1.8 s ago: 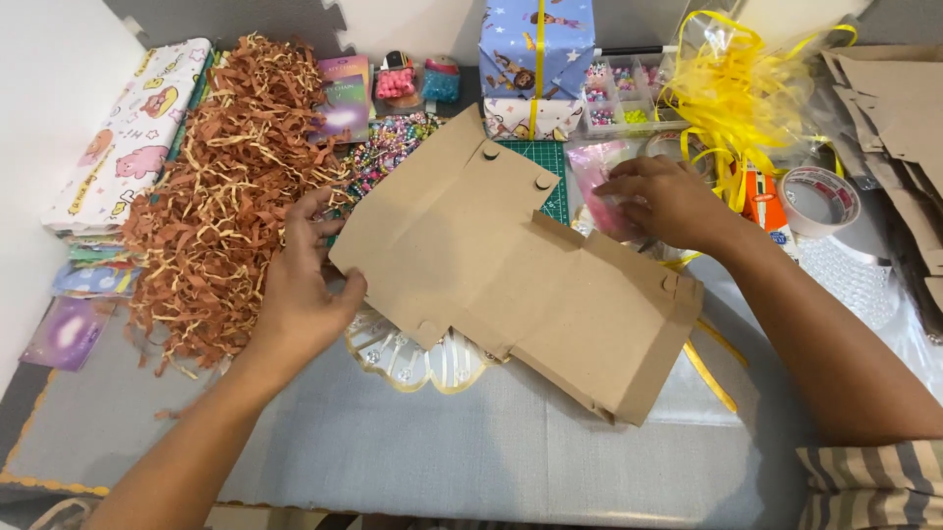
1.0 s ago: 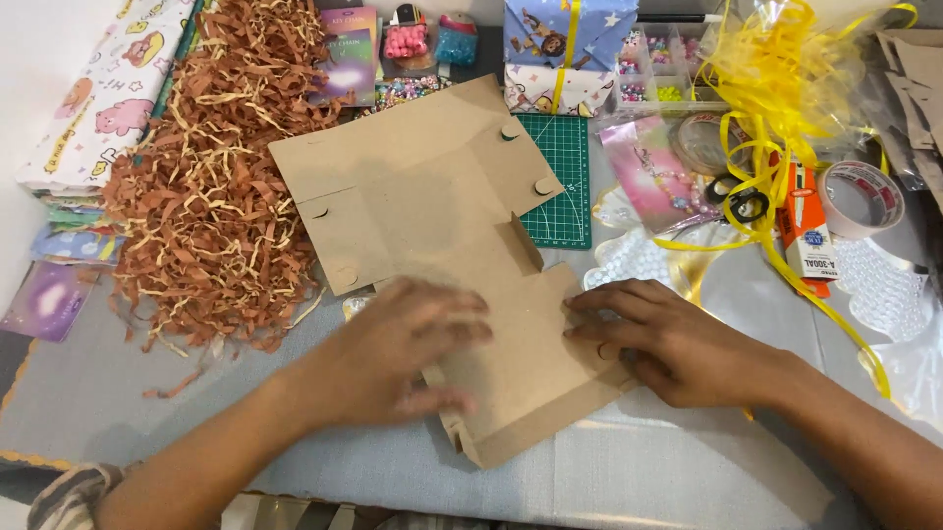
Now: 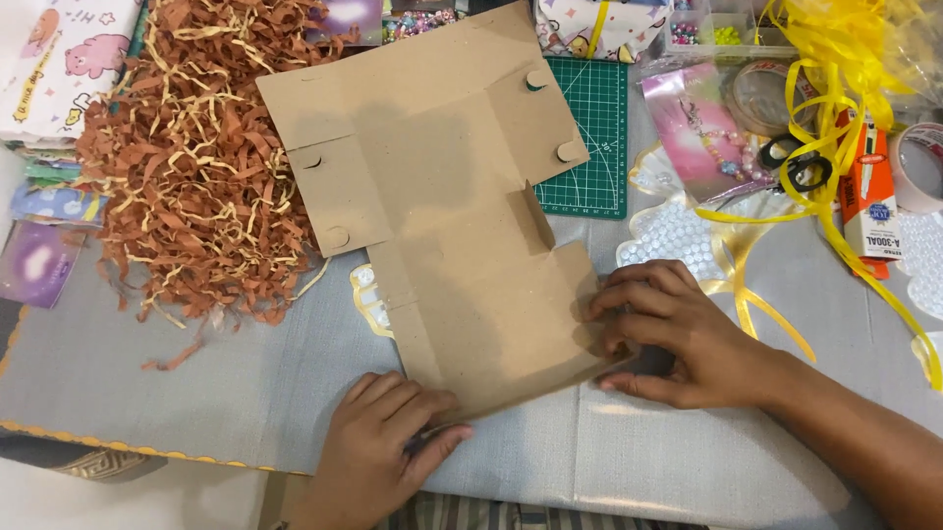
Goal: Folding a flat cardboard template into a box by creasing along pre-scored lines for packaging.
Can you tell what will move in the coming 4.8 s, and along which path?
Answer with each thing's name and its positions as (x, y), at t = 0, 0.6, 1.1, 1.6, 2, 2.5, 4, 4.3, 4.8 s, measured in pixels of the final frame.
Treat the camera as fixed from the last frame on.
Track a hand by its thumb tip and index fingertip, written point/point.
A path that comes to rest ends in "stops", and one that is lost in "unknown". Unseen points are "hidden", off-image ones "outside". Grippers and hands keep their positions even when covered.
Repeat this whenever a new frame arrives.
left hand: (469, 427)/(452, 411) (467, 428)/(452, 430) (458, 412)/(444, 409) (463, 413)/(448, 402) (467, 426)/(440, 402) (467, 428)/(445, 412) (433, 461)/(467, 413) (416, 478)/(450, 424) (472, 402)/(492, 307)
right hand: (602, 390)/(613, 356) (610, 380)/(593, 349) (616, 365)/(607, 323) (614, 382)/(614, 360) (608, 358)/(602, 320) (612, 368)/(620, 355) (639, 373)/(608, 350) (667, 354)/(632, 348) (630, 321)/(593, 292)

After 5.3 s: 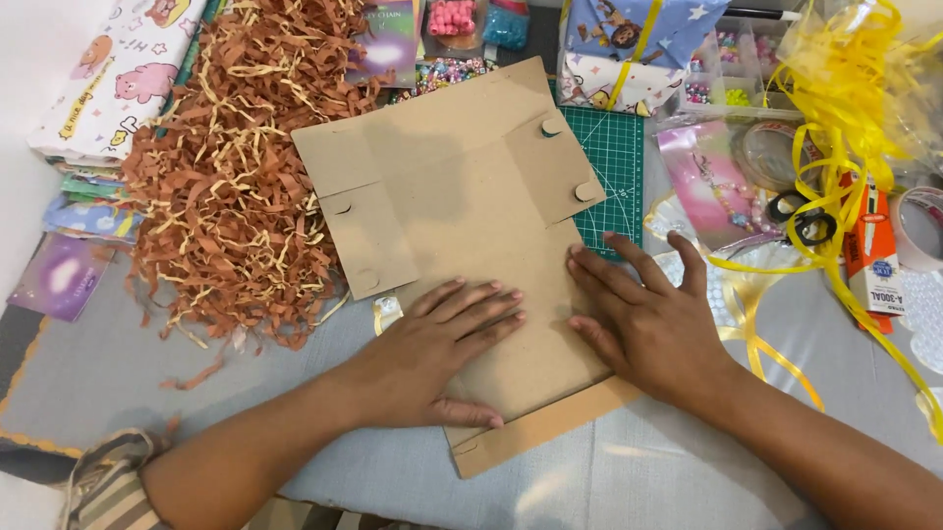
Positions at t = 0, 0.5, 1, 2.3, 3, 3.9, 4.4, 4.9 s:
brown cardboard box template: (479, 258) (479, 258) (489, 258) (543, 237) (564, 247) (570, 239) stops
left hand: (503, 426)/(526, 318) (329, 249)/(372, 221) (337, 284)/(394, 221) (437, 337)/(445, 319) (453, 318)/(472, 315) (469, 338)/(488, 311) (498, 415)/(486, 303) (468, 390)/(412, 314)
right hand: (573, 316)/(570, 262) (597, 317)/(644, 308) (622, 294)/(642, 285) (629, 316)/(599, 300) (559, 329)/(558, 320) (539, 333)/(534, 312) (514, 375)/(497, 306) (515, 366)/(499, 305)

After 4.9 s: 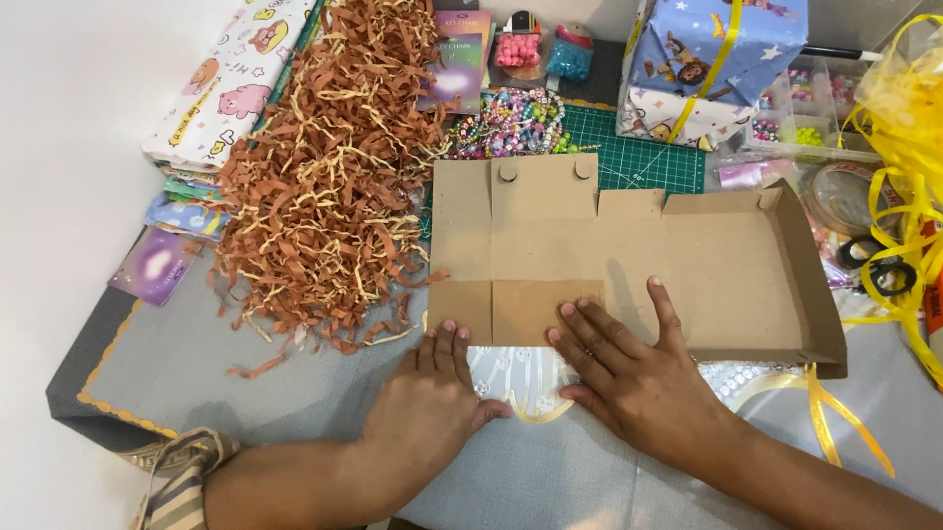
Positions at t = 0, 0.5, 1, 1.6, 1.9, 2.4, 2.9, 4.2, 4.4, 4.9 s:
brown cardboard box template: (626, 268) (626, 267) (630, 269) (612, 255) (603, 251) (612, 249) (609, 246) (585, 244) stops
left hand: (507, 410)/(458, 329) (507, 409)/(434, 331) (545, 421)/(548, 300) (518, 372)/(522, 279) (552, 354)/(554, 295) (596, 375)/(607, 337) (593, 360)/(603, 339) (593, 359)/(572, 338) (591, 359)/(602, 335) (611, 390)/(644, 326)
right hand: (559, 390)/(548, 328) (557, 390)/(551, 329) (558, 391)/(551, 331) (640, 365)/(649, 306) (659, 330)/(666, 323) (648, 332)/(637, 342) (645, 329)/(643, 340) (699, 337)/(700, 328) (694, 329)/(693, 298) (697, 345)/(675, 354)

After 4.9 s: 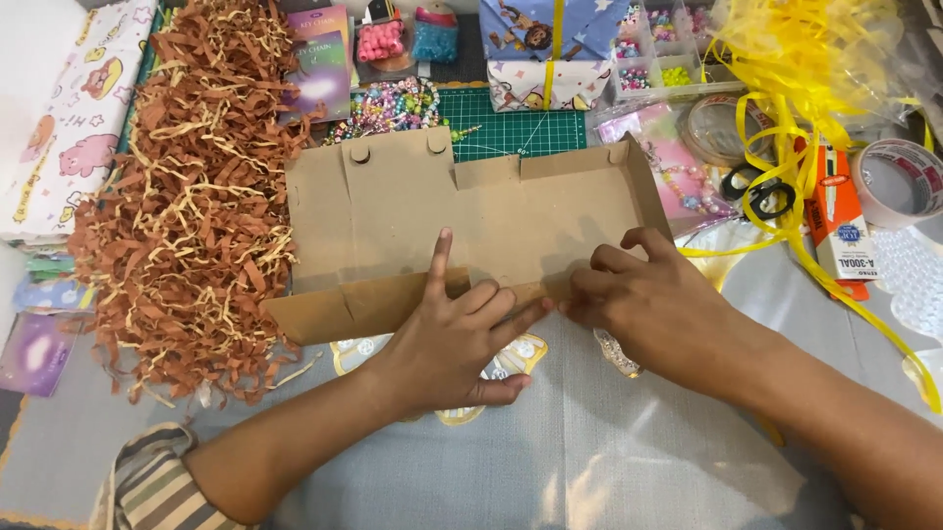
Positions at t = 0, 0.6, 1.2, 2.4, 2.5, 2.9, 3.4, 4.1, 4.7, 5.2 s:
brown cardboard box template: (471, 233) (471, 234) (473, 233) (470, 238) (470, 237) (480, 233) (496, 225) (486, 264) (525, 255) (539, 257)
left hand: (526, 374)/(546, 303) (529, 373)/(543, 305) (526, 375)/(541, 305) (521, 373)/(541, 302) (521, 373)/(541, 301) (521, 369)/(544, 304) (488, 327)/(489, 260) (373, 359)/(387, 333) (351, 265)/(336, 222) (364, 278)/(342, 222)
right hand: (605, 307)/(588, 320) (638, 314)/(660, 298) (632, 305)/(663, 255) (674, 287)/(681, 261) (676, 288)/(686, 266) (690, 284)/(716, 269) (697, 274)/(699, 270) (660, 296)/(649, 289) (719, 256)/(707, 246) (688, 241)/(721, 246)

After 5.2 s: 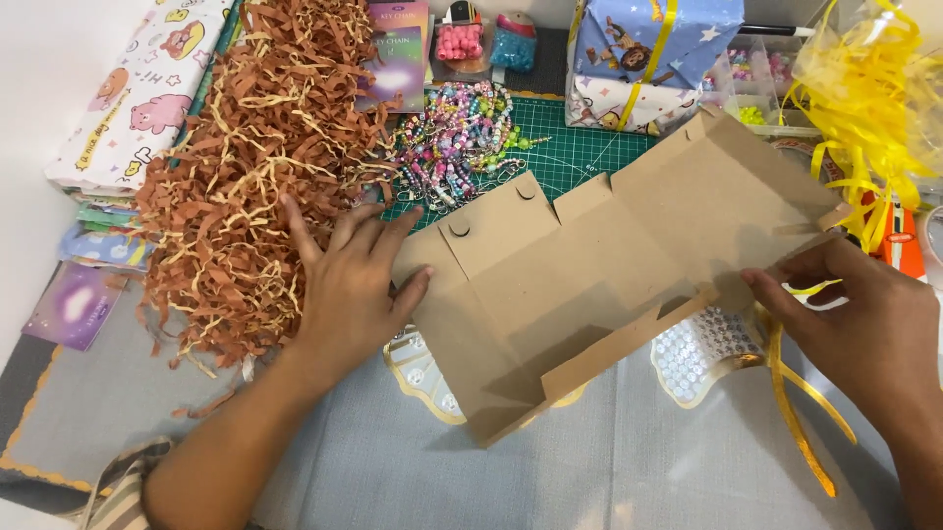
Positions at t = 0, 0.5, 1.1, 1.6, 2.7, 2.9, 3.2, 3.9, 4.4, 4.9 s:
brown cardboard box template: (607, 272) (629, 287) (568, 327) (557, 324) (535, 241) (532, 246) (542, 262) (537, 251) (528, 249) (522, 246)
left hand: (430, 270)/(417, 212) (451, 304)/(465, 256) (466, 321)/(481, 276) (458, 310)/(466, 310) (452, 295)/(470, 284) (438, 295)/(461, 287) (479, 327)/(493, 305) (574, 313)/(576, 300) (557, 316)/(569, 306) (584, 370)/(585, 325)
right hand: (753, 276)/(786, 285) (806, 286)/(811, 279) (724, 318)/(774, 198) (674, 403)/(664, 368) (632, 420)/(594, 318) (670, 382)/(638, 333) (693, 344)/(657, 327) (656, 315)/(673, 253) (663, 322)/(637, 330) (685, 311)/(641, 324)

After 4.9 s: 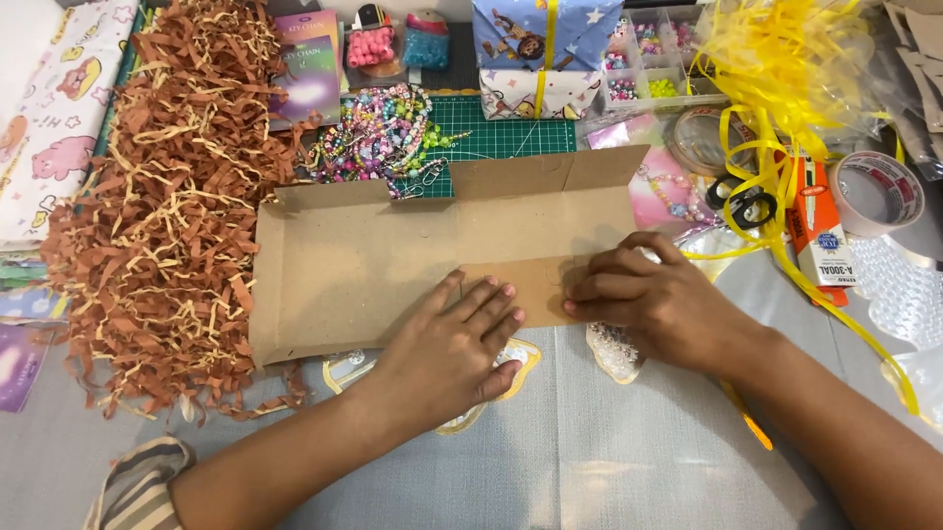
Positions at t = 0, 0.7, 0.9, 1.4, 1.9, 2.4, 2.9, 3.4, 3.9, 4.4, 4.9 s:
brown cardboard box template: (446, 250) (452, 249) (453, 249) (459, 250) (454, 251) (453, 250) (505, 245) stops
left hand: (521, 365)/(520, 319) (437, 438)/(490, 320) (437, 357)/(479, 322) (443, 338)/(470, 284) (408, 340)/(448, 281) (395, 392)/(424, 285) (408, 309)/(413, 282) (403, 314)/(399, 302) (339, 316)/(335, 290) (379, 311)/(371, 282) (342, 315)/(344, 255)
right hand: (610, 294)/(571, 312) (646, 297)/(638, 313) (606, 303)/(584, 307) (509, 339)/(458, 324) (494, 344)/(452, 336) (477, 344)/(440, 323) (479, 315)/(507, 321) (452, 349)/(430, 324) (465, 361)/(437, 326) (463, 360)/(433, 327) (467, 371)/(430, 328)

